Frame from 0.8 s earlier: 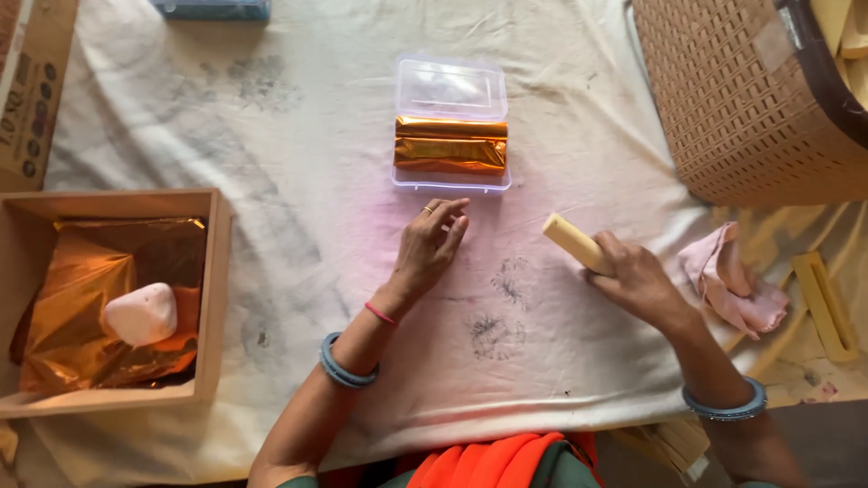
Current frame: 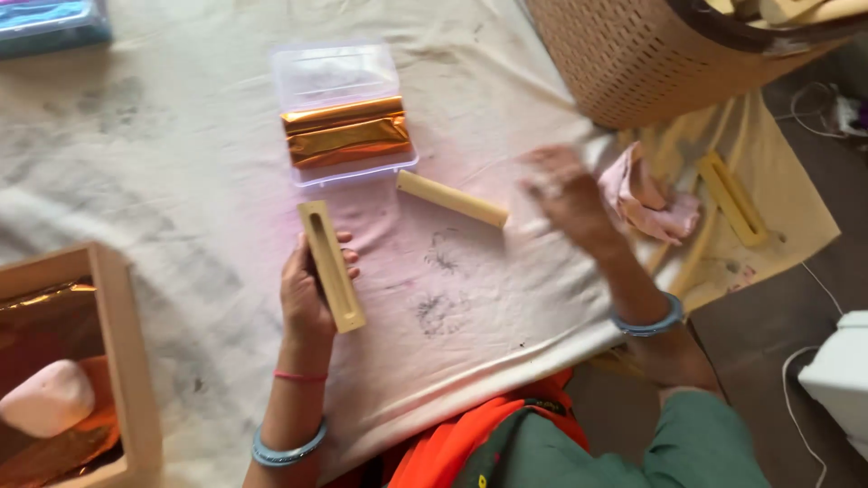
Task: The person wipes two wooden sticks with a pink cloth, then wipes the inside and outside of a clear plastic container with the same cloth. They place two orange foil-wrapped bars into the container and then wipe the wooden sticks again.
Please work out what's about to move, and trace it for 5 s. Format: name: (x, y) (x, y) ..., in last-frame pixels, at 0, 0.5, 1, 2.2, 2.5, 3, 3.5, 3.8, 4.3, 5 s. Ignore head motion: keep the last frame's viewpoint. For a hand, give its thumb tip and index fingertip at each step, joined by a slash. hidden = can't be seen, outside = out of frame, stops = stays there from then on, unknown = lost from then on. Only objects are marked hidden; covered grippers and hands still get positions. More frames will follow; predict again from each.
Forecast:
slotted wooden stick: (331, 266) (300, 270) (248, 250) (217, 273) (236, 217) (283, 346) (299, 325) (278, 323) (189, 283) (184, 239)
pink cloth: (648, 201) (579, 185) (289, 276) (315, 282) (263, 239) (227, 221) (250, 195) (292, 144) (292, 272) (258, 236)
left hand: (297, 235)/(337, 231) (295, 218)/(324, 215) (256, 227)/(281, 211) (219, 230)/(251, 214) (271, 226)/(298, 203) (240, 234)/(270, 188) (268, 225)/(292, 195) (309, 224)/(327, 205) (246, 228)/(223, 198) (240, 221)/(268, 181)
right hand: (520, 184)/(521, 160) (577, 197)/(581, 179) (305, 292)/(296, 266) (340, 297)/(322, 265) (281, 251)/(263, 199) (255, 231)/(237, 177) (267, 204)/(268, 177) (301, 137)/(299, 131) (305, 286)/(298, 257) (274, 243)/(268, 201)

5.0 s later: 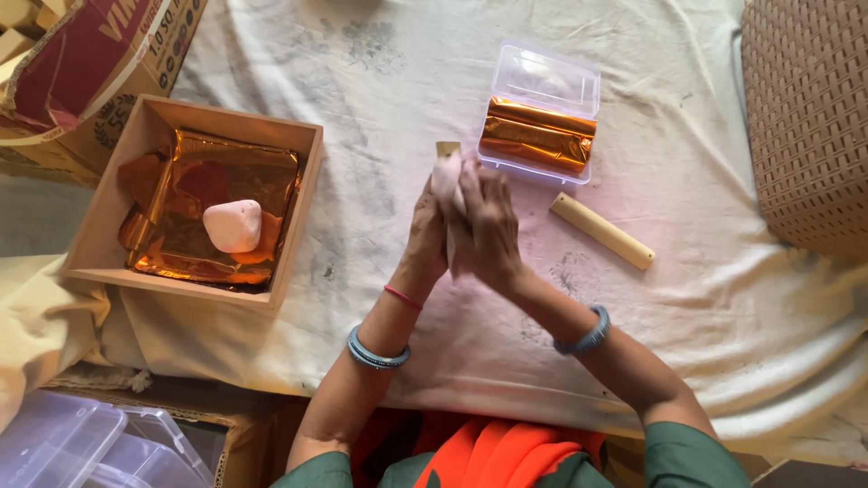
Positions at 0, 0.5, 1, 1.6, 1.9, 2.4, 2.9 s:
slotted wooden stick: (448, 155) (454, 205) (452, 197) stops
slotted wooden stick: (602, 230) (602, 230) (578, 221) (478, 192) (468, 173) (448, 195) (513, 213)
pink cloth: (449, 187) (479, 257) (598, 239) (500, 223) (480, 225) (458, 234) (545, 247)
left hand: (433, 172)/(464, 151) (433, 178)/(431, 152) (516, 226)/(524, 206) (460, 187)/(478, 163) (452, 179)/(471, 153) (430, 178)/(430, 147) (445, 181)/(441, 149)
right hand: (448, 201)/(460, 166) (490, 276)/(488, 245) (597, 273)/(611, 219) (490, 237)/(501, 196) (469, 232)/(491, 187) (451, 250)/(461, 200) (538, 262)/(542, 235)

